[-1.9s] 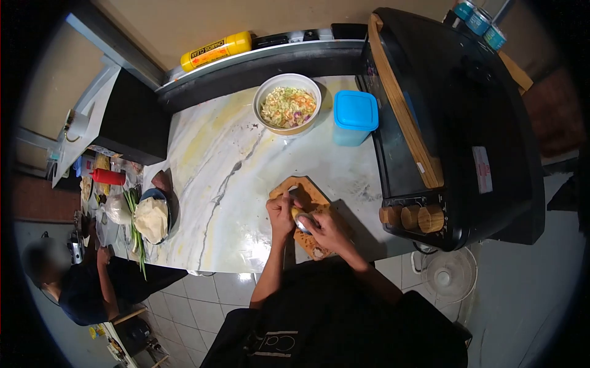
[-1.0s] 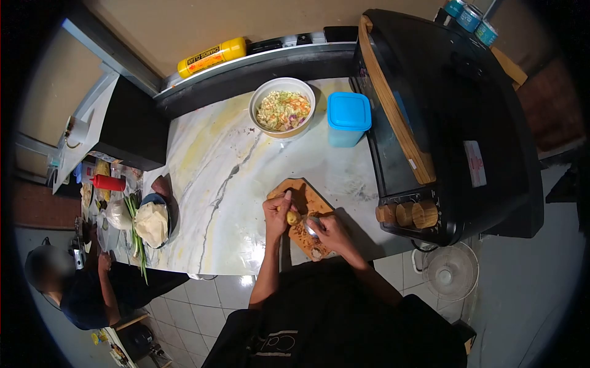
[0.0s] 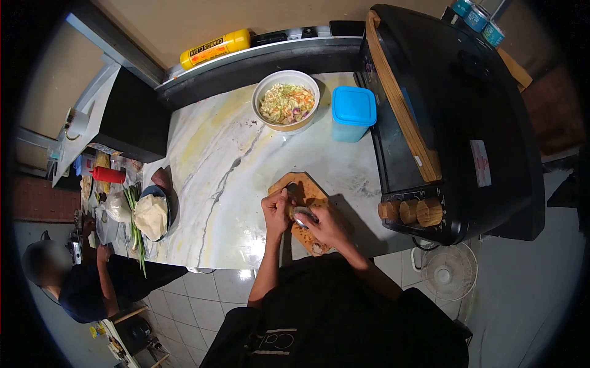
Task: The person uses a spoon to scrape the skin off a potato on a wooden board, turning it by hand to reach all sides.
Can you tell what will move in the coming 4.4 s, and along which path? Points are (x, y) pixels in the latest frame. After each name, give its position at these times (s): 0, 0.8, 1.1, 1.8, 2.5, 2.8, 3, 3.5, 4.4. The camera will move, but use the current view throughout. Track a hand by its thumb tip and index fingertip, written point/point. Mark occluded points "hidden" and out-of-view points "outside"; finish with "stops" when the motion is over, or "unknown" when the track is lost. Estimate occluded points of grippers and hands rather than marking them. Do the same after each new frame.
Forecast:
right hand: (297, 215)/(300, 218) (300, 215)/(304, 216) (295, 216)/(301, 219) (300, 218)/(309, 222) (303, 216)/(312, 218) (302, 212)/(311, 215) (296, 216)/(303, 219) (299, 215)/(308, 219) (305, 213)/(314, 217)

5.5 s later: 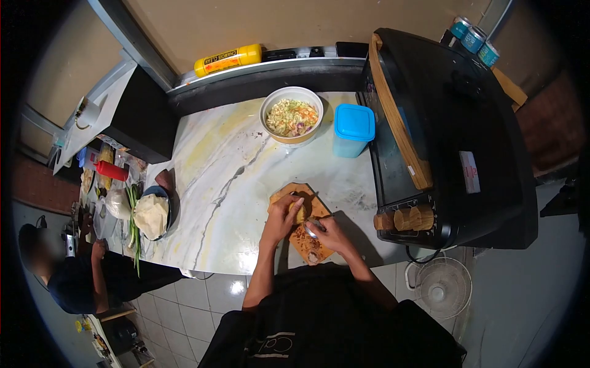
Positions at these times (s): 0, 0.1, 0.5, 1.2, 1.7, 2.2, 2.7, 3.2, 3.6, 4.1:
left hand: (302, 202)/(299, 201) (302, 202)/(298, 203) (295, 196)/(300, 200) (297, 209)/(297, 204) (299, 230)/(297, 207) (300, 203)/(301, 204) (289, 199)/(297, 208) (282, 192)/(297, 209) (285, 193)/(298, 213) (288, 198)/(295, 215)

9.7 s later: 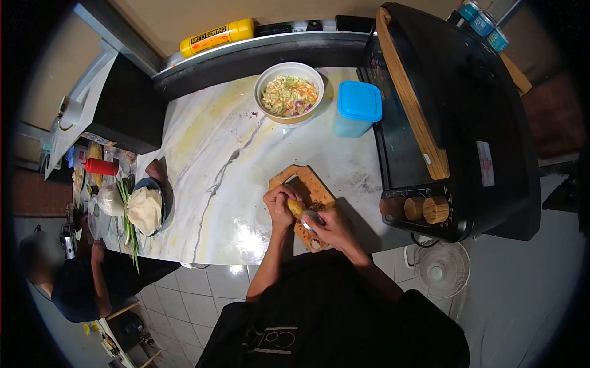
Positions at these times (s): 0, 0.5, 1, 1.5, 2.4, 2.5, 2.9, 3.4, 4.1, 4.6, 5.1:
right hand: (303, 218)/(311, 227) (308, 217)/(314, 226) (307, 211)/(311, 218) (304, 216)/(310, 222) (307, 215)/(313, 223) (303, 213)/(308, 221) (305, 210)/(310, 211) (303, 215)/(311, 218) stops

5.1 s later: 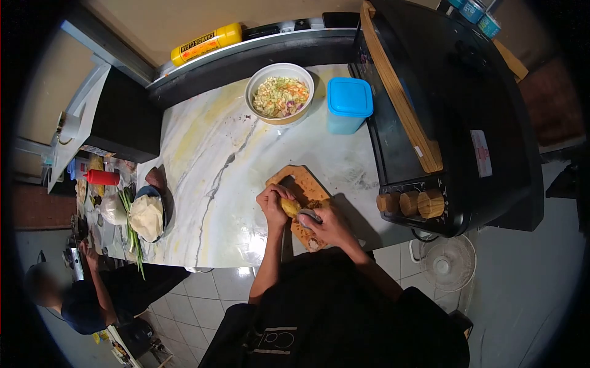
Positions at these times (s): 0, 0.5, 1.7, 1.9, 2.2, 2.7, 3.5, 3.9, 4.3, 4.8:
metal spoon: (302, 216) (304, 214) (303, 216) (305, 213) (305, 213) (307, 213) (316, 207) (310, 213) (307, 209) (299, 198)
left hand: (274, 189)/(284, 198) (274, 188)/(284, 197) (274, 190)/(284, 198) (274, 188)/(284, 196) (273, 192)/(282, 199) (272, 192)/(282, 199) (288, 189)/(294, 185) (277, 182)/(286, 186) (280, 183)/(284, 179) (284, 190)/(292, 189)
right hand: (300, 218)/(308, 219) (303, 215)/(310, 217) (302, 217)/(311, 219) (303, 213)/(310, 215) (303, 213)/(311, 214) (303, 212)/(309, 216) (311, 202)/(315, 204) (306, 208)/(318, 215) (305, 206)/(311, 208) (296, 199)/(306, 203)

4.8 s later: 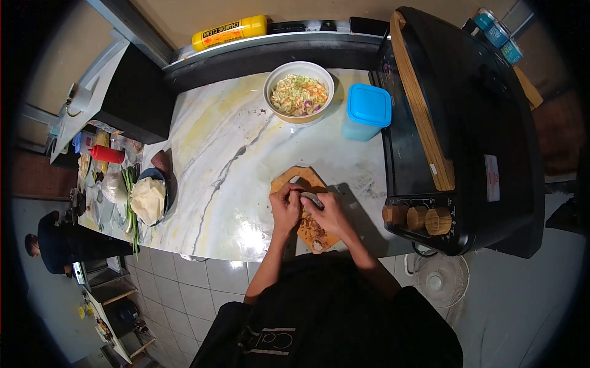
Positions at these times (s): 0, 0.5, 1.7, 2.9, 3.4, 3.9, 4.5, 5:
metal spoon: (307, 199) (310, 208) (312, 218) (314, 226) (315, 223) (314, 224) (312, 218) (310, 219)
right hand: (304, 200)/(313, 205) (305, 204)/(315, 214) (308, 212)/(313, 226) (310, 217)/(317, 230) (309, 214)/(318, 226) (310, 215)/(318, 226) (310, 206)/(320, 218) (307, 213)/(313, 226)

